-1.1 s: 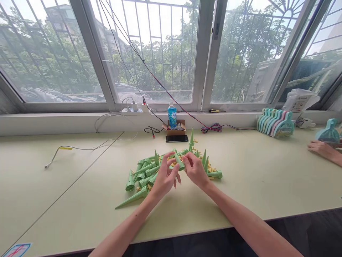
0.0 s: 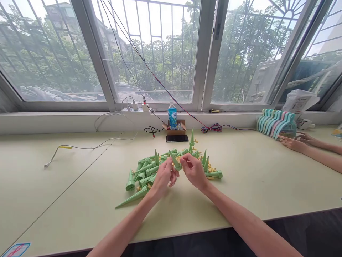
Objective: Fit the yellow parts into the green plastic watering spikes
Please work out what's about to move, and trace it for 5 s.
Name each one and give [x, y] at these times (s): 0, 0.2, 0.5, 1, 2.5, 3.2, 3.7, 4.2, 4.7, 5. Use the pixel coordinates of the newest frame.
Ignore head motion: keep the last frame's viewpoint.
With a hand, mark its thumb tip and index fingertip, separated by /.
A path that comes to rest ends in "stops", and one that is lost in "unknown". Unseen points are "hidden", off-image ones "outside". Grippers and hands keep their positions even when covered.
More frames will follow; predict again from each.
left hand: [174, 157]/[176, 166] [175, 158]/[175, 168] [175, 158]/[176, 165] [176, 159]/[175, 164] [182, 167]/[179, 160] [174, 157]/[177, 162] [181, 164]/[176, 157] [178, 161]/[175, 157] [177, 158]/[176, 165] [178, 160]/[176, 163]

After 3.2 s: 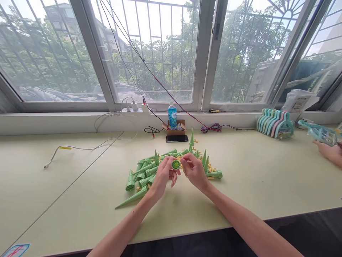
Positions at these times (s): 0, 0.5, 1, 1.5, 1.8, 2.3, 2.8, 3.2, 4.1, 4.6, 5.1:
left hand: [174, 157]/[177, 162] [180, 165]/[176, 157] [178, 161]/[175, 157] [176, 158]/[176, 165] [178, 160]/[176, 163] [182, 167]/[176, 158] [181, 164]/[175, 157] [174, 156]/[176, 164] [179, 164]/[177, 159] [179, 169]/[181, 162] [173, 159]/[172, 161]

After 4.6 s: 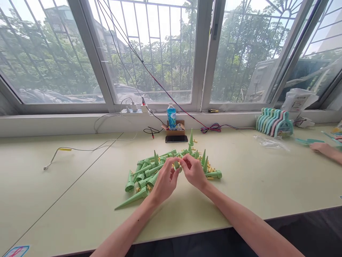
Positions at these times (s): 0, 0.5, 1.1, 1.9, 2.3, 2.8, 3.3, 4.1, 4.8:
left hand: [178, 170]/[180, 162] [172, 159]/[171, 162] [176, 159]/[178, 164] [181, 166]/[175, 159] [180, 164]/[175, 157] [170, 155]/[174, 159] [175, 158]/[174, 160] [180, 168]/[177, 156] [173, 157]/[174, 162]

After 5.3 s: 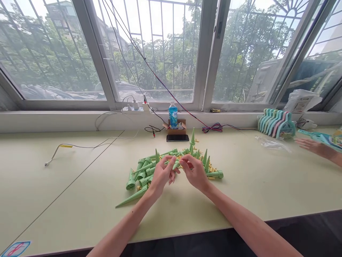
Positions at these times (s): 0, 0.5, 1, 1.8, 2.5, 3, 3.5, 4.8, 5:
left hand: [178, 158]/[177, 161] [183, 167]/[177, 158] [172, 155]/[174, 158] [180, 161]/[177, 157] [176, 158]/[174, 157] [177, 158]/[176, 161] [183, 167]/[177, 158] [178, 159]/[178, 160] [181, 163]/[178, 159]

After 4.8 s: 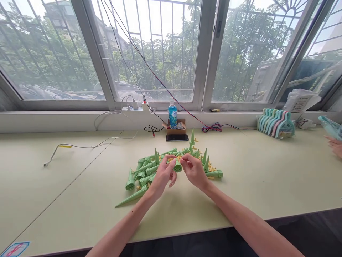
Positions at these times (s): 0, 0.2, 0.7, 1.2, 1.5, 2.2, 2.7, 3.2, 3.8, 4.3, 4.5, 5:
left hand: [178, 159]/[177, 159] [180, 163]/[178, 159] [181, 168]/[179, 158] [177, 157]/[177, 164] [178, 158]/[177, 162] [181, 167]/[177, 159] [180, 165]/[176, 157] [175, 156]/[174, 159] [180, 162]/[172, 154] [180, 165]/[175, 154] [180, 165]/[176, 156] [176, 157]/[176, 160]

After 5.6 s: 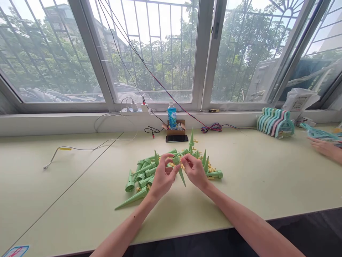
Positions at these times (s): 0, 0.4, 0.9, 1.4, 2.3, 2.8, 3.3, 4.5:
green plastic watering spike: [178, 166] [178, 162] [178, 159] [177, 165] [179, 160] [179, 158] [175, 159] [175, 159]
left hand: [181, 165]/[175, 158] [180, 167]/[176, 159] [176, 159]/[174, 158] [175, 159]/[174, 159] [180, 165]/[175, 158] [179, 163]/[178, 159] [177, 160]/[179, 161] [176, 161]/[176, 171]
right hand: [182, 158]/[183, 165] [182, 158]/[184, 166] [184, 158]/[184, 164] [181, 161]/[182, 167] [182, 158]/[184, 166] [183, 156]/[184, 164] [178, 161]/[180, 166] [177, 165]/[182, 170]

